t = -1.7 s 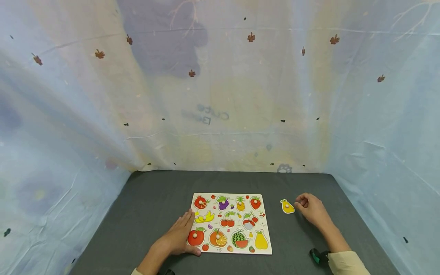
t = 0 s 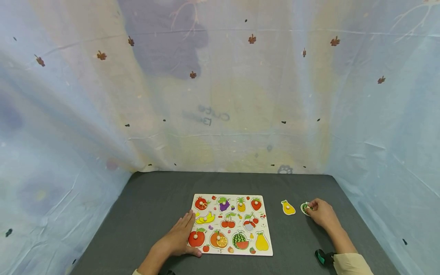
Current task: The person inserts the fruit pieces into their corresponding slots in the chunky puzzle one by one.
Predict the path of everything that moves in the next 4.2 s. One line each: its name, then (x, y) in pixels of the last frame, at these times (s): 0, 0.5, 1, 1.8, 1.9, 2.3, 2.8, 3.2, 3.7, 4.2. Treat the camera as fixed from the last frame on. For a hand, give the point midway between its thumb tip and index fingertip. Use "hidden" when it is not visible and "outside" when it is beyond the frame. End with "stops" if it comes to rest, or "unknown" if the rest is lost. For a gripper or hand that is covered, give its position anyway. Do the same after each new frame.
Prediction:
watermelon puzzle piece: (308, 209) (306, 208) (299, 205) (284, 206) (282, 207) (274, 210) (267, 213) (262, 217) (256, 222) (250, 228)
right hand: (307, 210) (305, 209) (298, 207) (282, 208) (280, 209) (272, 211) (264, 216) (259, 220) (253, 225) (246, 231)

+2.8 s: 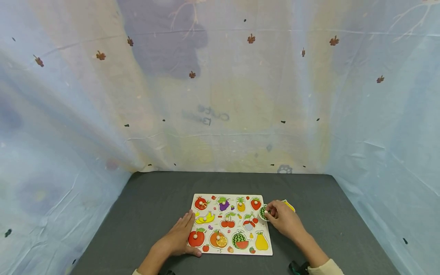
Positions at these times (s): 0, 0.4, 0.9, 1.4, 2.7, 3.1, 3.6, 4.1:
watermelon puzzle piece: (267, 213) (261, 217) (255, 222) (250, 228) (239, 241) stops
right hand: (264, 215) (259, 219) (253, 224) (246, 230) (235, 243) stops

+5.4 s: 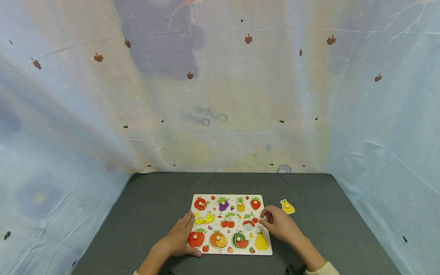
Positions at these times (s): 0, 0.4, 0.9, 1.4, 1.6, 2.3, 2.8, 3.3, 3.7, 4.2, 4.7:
yellow pear puzzle piece: (288, 207) (288, 207) hidden hidden hidden (287, 207) (287, 207) (287, 208) (286, 210) (280, 213) (273, 215)
right hand: (258, 222) (264, 218) (269, 214) (275, 209) (276, 207) (285, 207) (285, 208) (285, 209) (283, 211) (278, 214) (271, 216)

